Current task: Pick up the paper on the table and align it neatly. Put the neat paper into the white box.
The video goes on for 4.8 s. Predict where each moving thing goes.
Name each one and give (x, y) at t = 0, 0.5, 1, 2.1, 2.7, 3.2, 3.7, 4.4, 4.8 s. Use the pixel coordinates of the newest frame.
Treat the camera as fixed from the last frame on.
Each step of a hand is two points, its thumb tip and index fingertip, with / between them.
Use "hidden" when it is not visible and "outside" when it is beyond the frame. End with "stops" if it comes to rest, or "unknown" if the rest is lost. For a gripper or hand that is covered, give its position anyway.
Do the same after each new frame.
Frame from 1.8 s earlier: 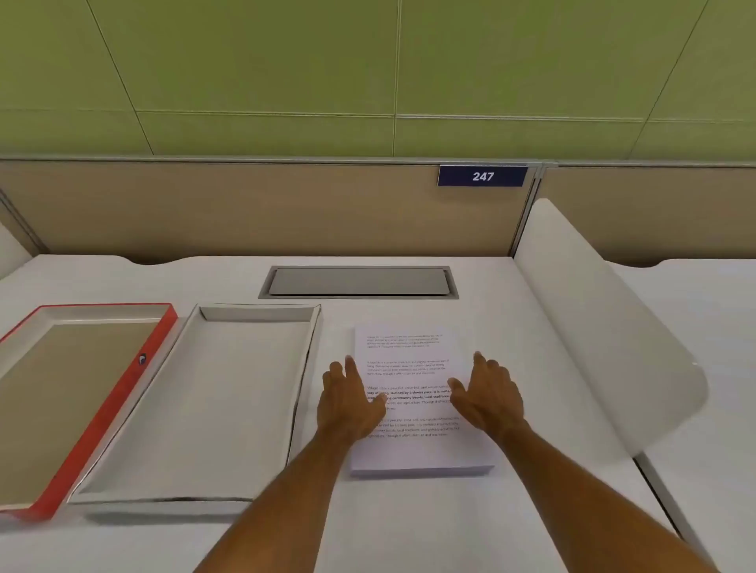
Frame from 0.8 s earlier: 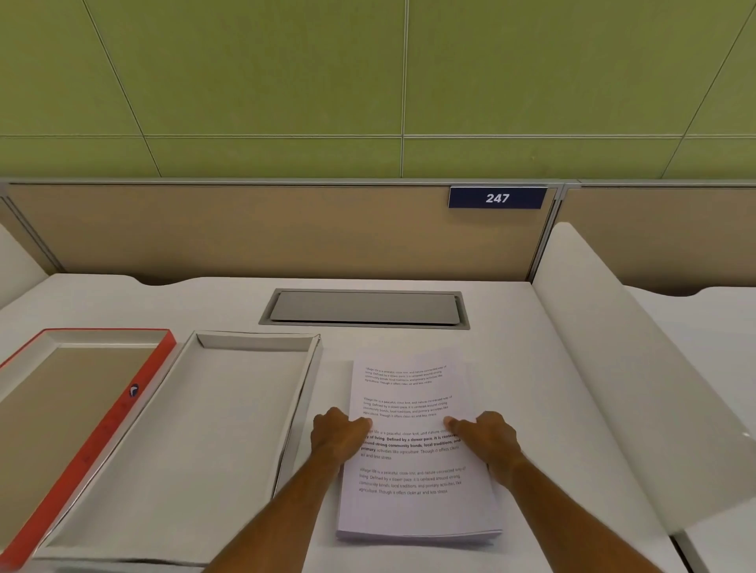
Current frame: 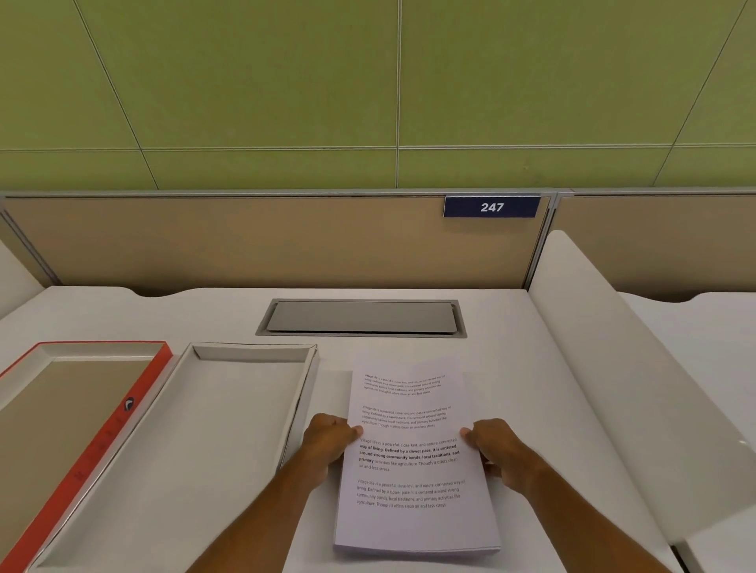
stack of printed white paper: (412, 448) (419, 383) (420, 389) (420, 390) (420, 393) (371, 418) (250, 432) (202, 442) (205, 445)
left hand: (359, 432)/(358, 435) (356, 388)/(350, 379) (370, 360)/(360, 339) (351, 355)/(347, 345) (351, 408)/(349, 403) (293, 414)/(291, 418) (182, 419)/(182, 424) (154, 420)/(139, 422) (163, 424)/(152, 423)
right hand: (463, 434)/(463, 441) (481, 389)/(474, 381) (476, 363)/(466, 345) (481, 358)/(483, 343) (477, 421)/(472, 408) (434, 408)/(429, 413) (307, 413)/(309, 422) (257, 435)/(260, 432) (255, 436)/(264, 431)

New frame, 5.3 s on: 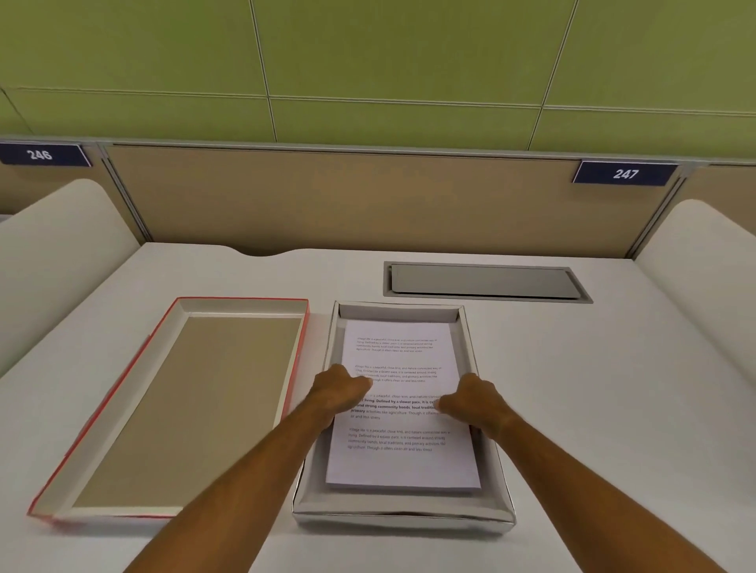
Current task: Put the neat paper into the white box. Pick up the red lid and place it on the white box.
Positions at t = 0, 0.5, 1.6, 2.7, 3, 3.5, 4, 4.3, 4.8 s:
red box lid: (197, 396) (197, 396) (197, 396) (197, 396) (197, 396) (197, 396) (205, 364) (238, 342) (305, 343)
left hand: (372, 385)/(351, 378) (359, 488)/(352, 395) (321, 334)/(344, 385) (344, 425)/(297, 365) (311, 420)/(265, 364) (283, 417)/(273, 409) (228, 344)/(232, 353) (135, 268)/(147, 268) (161, 350)/(188, 337)
right hand: (434, 405)/(448, 399) (435, 491)/(449, 409) (463, 346)/(452, 382) (367, 441)/(396, 354) (332, 437)/(371, 351) (288, 426)/(351, 357) (294, 383)/(339, 343) (302, 361)/(315, 357) (380, 367)/(365, 373)

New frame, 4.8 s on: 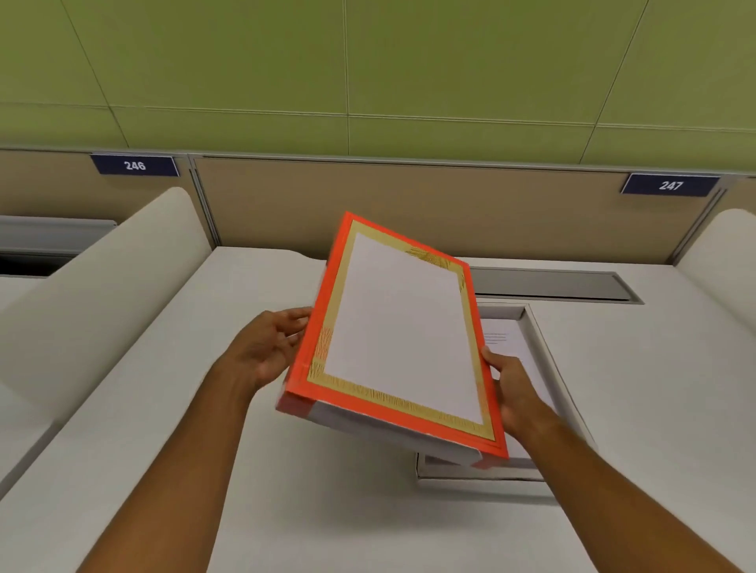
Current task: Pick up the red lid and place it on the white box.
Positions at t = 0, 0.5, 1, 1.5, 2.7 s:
red box lid: (399, 333) (482, 362) (497, 377) (492, 385) (488, 388)
left hand: (306, 329)/(326, 319) (405, 357)/(401, 368) (426, 372)/(415, 382) (425, 381)/(414, 390) (427, 366)/(404, 364)
right hand: (484, 351)/(465, 357) (568, 363)/(556, 372) (574, 372)/(566, 383) (568, 384)/(569, 395) (562, 368)/(569, 380)

